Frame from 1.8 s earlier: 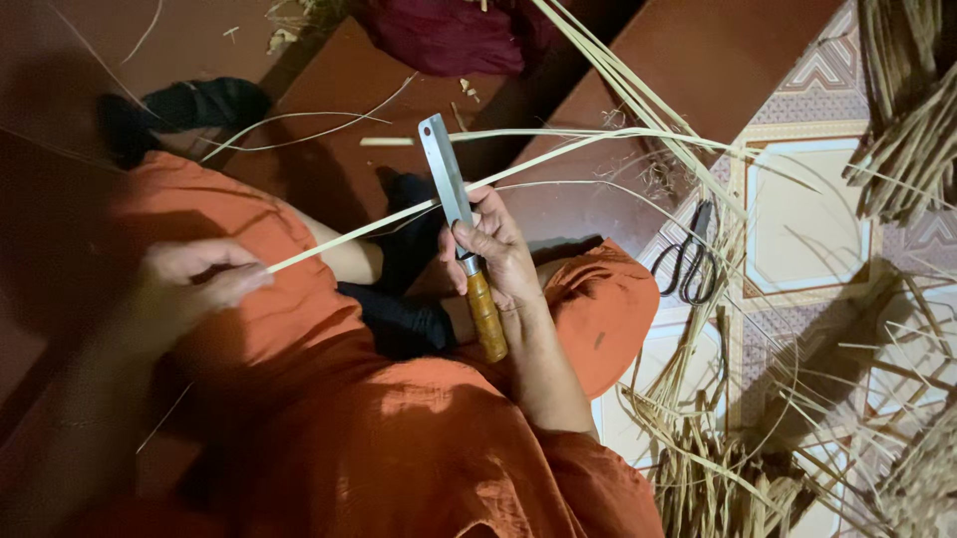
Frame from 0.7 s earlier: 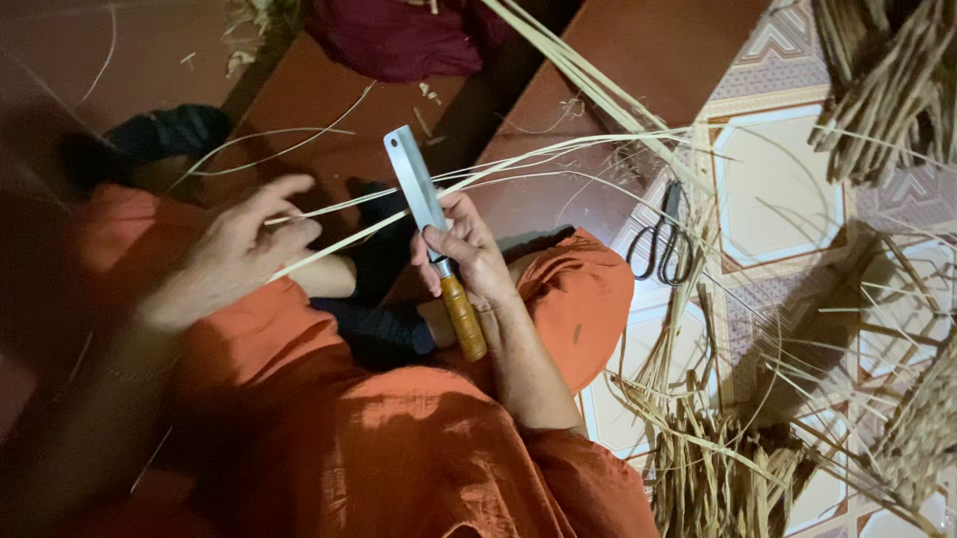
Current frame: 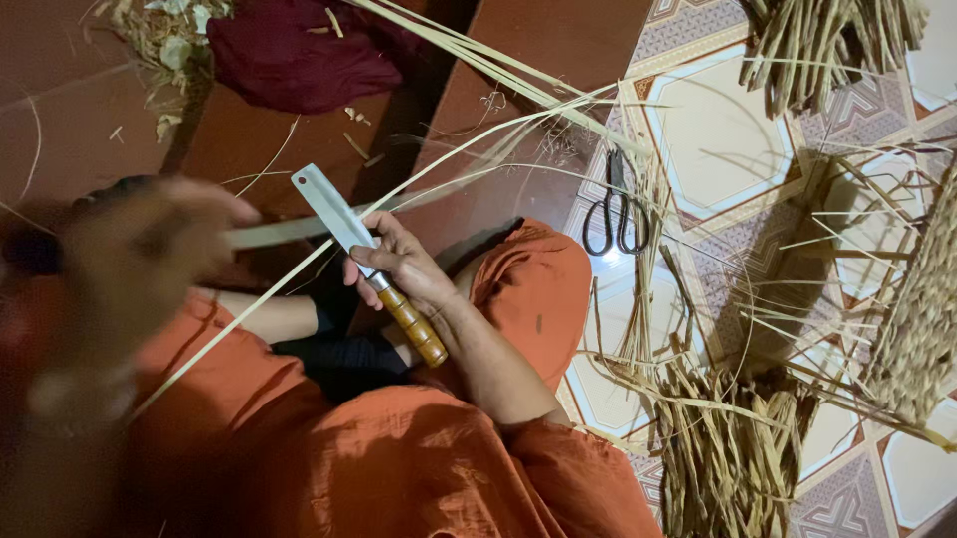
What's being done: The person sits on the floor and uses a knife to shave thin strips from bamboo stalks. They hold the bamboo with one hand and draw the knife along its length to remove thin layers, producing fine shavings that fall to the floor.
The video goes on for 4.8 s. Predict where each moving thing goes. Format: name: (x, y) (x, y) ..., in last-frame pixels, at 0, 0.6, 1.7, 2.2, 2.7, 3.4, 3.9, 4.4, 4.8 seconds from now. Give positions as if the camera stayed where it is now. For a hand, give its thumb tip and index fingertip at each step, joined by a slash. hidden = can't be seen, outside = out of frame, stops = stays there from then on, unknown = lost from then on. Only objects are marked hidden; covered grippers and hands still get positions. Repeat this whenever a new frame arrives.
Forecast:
wooden-handled knife: (368, 265) (400, 255) (388, 242) (334, 278) (280, 292) (324, 258) (349, 239) (390, 228) (389, 234)
long flat bamboo strip: (381, 202) (415, 197) (338, 132) (335, 222) (286, 241) (335, 219) (325, 224) (356, 213) (356, 218)
left hand: (222, 213)/(236, 215) (313, 274)/(316, 253) (270, 211)/(275, 209) (266, 293)/(275, 290) (230, 308)/(240, 306) (189, 335)/(202, 336) (154, 338)/(162, 343) (141, 329)/(150, 331) (198, 302)/(199, 273)
right hand: (353, 247)/(353, 228) (388, 244)/(382, 219) (386, 248)/(356, 193) (331, 278)/(310, 244) (275, 292)/(265, 269) (319, 258)/(313, 233) (341, 232)/(339, 215) (383, 216)/(383, 201) (379, 220)/(380, 205)

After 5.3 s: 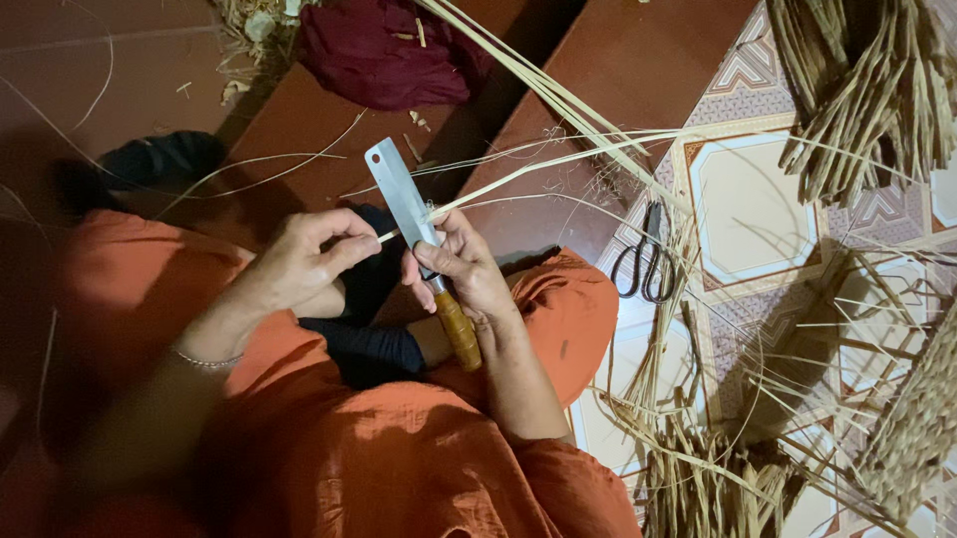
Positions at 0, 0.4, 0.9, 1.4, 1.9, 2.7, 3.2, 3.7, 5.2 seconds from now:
wooden-handled knife: (425, 254) (460, 243) (510, 238) (574, 228) (493, 251) (423, 277) (469, 245) (506, 243) (455, 235)
long flat bamboo strip: (464, 200) (431, 220) (425, 231) (326, 223) (326, 229) (366, 268) (324, 273) (298, 293) (339, 275)
left hand: (373, 246)/(376, 245) (323, 264)/(326, 264) (259, 290)/(272, 288) (194, 281)/(203, 283) (322, 244)/(319, 234) (355, 279)/(358, 275) (303, 283)/(308, 275) (260, 308)/(268, 305) (464, 225)/(474, 178)
right hand: (421, 244)/(417, 224) (459, 232)/(457, 210) (512, 226)/(506, 202) (584, 204)/(576, 186) (491, 227)/(481, 191) (424, 263)/(418, 247) (471, 232)/(466, 213) (509, 229)/(506, 207) (460, 237)/(475, 169)

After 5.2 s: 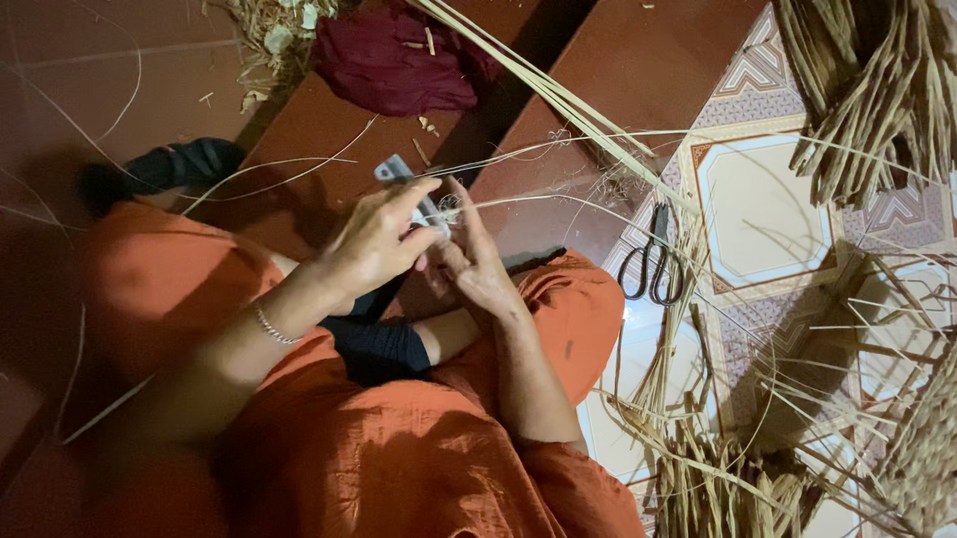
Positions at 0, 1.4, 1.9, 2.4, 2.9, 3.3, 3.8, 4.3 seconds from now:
wooden-handled knife: (434, 239) (491, 257) (454, 290) (437, 273) (560, 241) (599, 241) (447, 288) (567, 242)
long flat bamboo strip: (321, 276) (382, 262) (481, 215) (395, 293) (422, 259) (389, 302) (416, 268) (337, 286)
left hand: (438, 229)/(448, 184) (373, 266)/(372, 259) (513, 232)/(507, 178) (508, 121)/(493, 133) (369, 221)/(384, 221) (300, 346)/(308, 352) (407, 273)/(409, 268) (312, 307)/(324, 306)
right hand: (438, 241)/(453, 176) (494, 244)/(487, 212) (451, 267)/(442, 248) (442, 273)/(430, 248) (568, 222)/(570, 200) (617, 224)/(628, 192) (451, 278)/(440, 243) (575, 228)/(579, 183)

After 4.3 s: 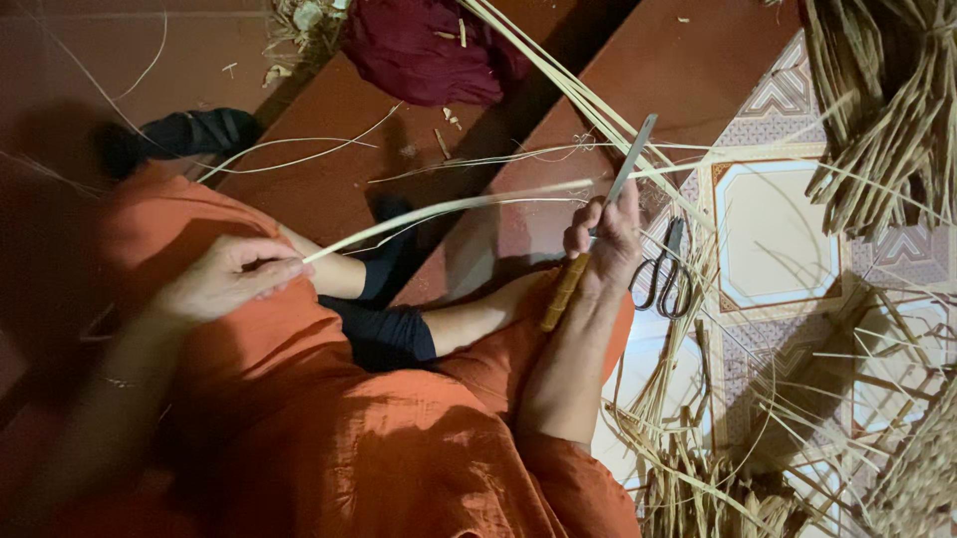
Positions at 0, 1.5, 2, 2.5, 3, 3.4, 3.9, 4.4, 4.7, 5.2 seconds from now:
wooden-handled knife: (600, 223) (353, 268) (385, 240) (400, 222) (404, 220) (373, 242) (458, 220) (414, 248) (442, 243) (486, 235)
long flat bamboo strip: (336, 247) (440, 166) (450, 160) (439, 158) (443, 160) (437, 161) (427, 188) (377, 224) (376, 223) (308, 219)
left hand: (307, 267)/(320, 268) (311, 254)/(320, 251) (247, 267)/(258, 272) (174, 285)/(195, 284) (161, 286)/(183, 274) (275, 257)/(292, 251) (179, 277)/(198, 275) (320, 263)/(331, 246) (320, 243)/(328, 240) (197, 229)/(203, 231)
right hand: (612, 205)/(619, 158) (348, 255)/(339, 230) (383, 223)/(377, 201) (397, 203)/(395, 182) (405, 195)/(406, 178) (369, 221)/(364, 204) (462, 194)/(461, 182) (413, 226)/(411, 212) (443, 217)/(439, 206) (492, 209)/(490, 197)

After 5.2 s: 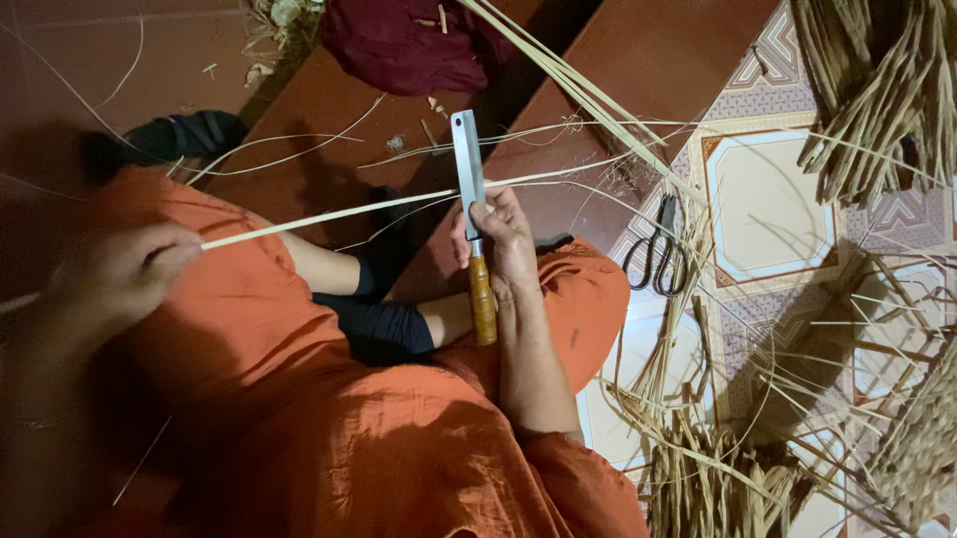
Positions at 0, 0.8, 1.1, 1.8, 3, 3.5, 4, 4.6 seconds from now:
wooden-handled knife: (474, 227) (458, 228) (484, 227) (504, 233) (420, 203) (307, 168) (281, 163) (401, 167)
long flat bamboo strip: (307, 221) (336, 224) (285, 224) (271, 230) (194, 185) (136, 158) (133, 157) (174, 178)
left hand: (205, 236)/(211, 238) (317, 234)/(318, 231) (230, 241)/(237, 244) (241, 242)/(257, 234) (66, 191)/(58, 182) (90, 166)/(78, 153) (247, 142)/(248, 133) (273, 154)/(281, 152)
right hand: (477, 202)/(476, 191) (461, 205)/(459, 191) (485, 203)/(484, 195) (512, 205)/(508, 204) (426, 168)/(417, 159) (293, 130)/(296, 129) (259, 122)/(260, 126) (400, 134)/(396, 131)

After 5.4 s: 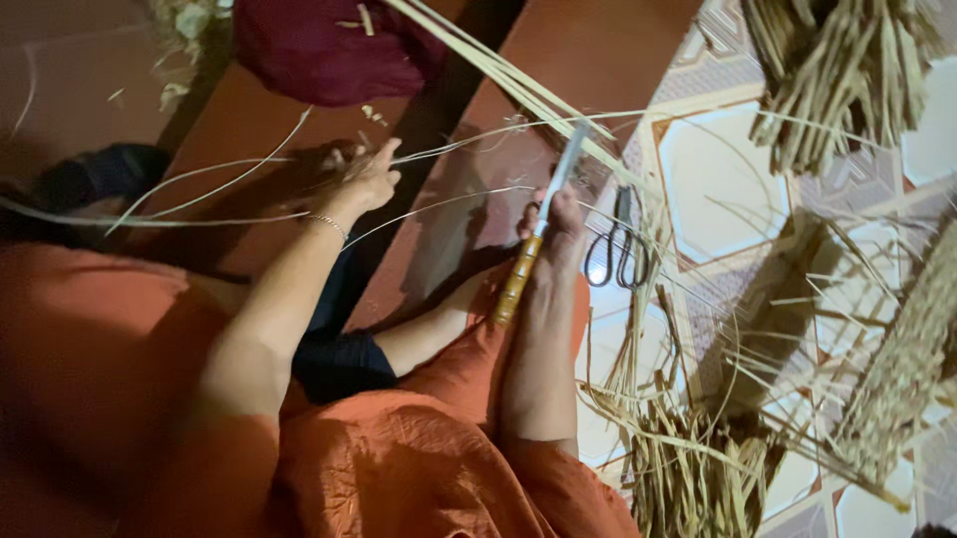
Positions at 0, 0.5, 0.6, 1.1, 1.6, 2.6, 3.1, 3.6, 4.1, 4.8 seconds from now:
wooden-handled knife: (540, 224) (523, 244) (517, 244) (515, 249) (524, 254) (483, 301) (496, 318) (510, 279) (517, 291) (540, 300)
thin frayed bamboo strip: (591, 117) (618, 146) (588, 161) (504, 185) (488, 217) (503, 273) (479, 236) (484, 243) (480, 246) (486, 236)
left hand: (411, 166)/(409, 124) (329, 186)/(336, 177) (287, 210)/(284, 209) (152, 319)/(146, 301) (168, 368)/(147, 325) (447, 278)/(442, 271) (434, 266)/(440, 274) (414, 264)/(415, 265) (377, 248)/(377, 246) (334, 278)/(333, 273)
right hand: (565, 179)/(560, 151) (533, 222)/(532, 176) (526, 222)/(525, 178) (526, 217)/(524, 193) (529, 229)/(536, 188) (487, 295)/(472, 233) (512, 297)/(485, 233) (512, 268)/(521, 220) (523, 293)/(515, 244) (542, 307)/(541, 232)

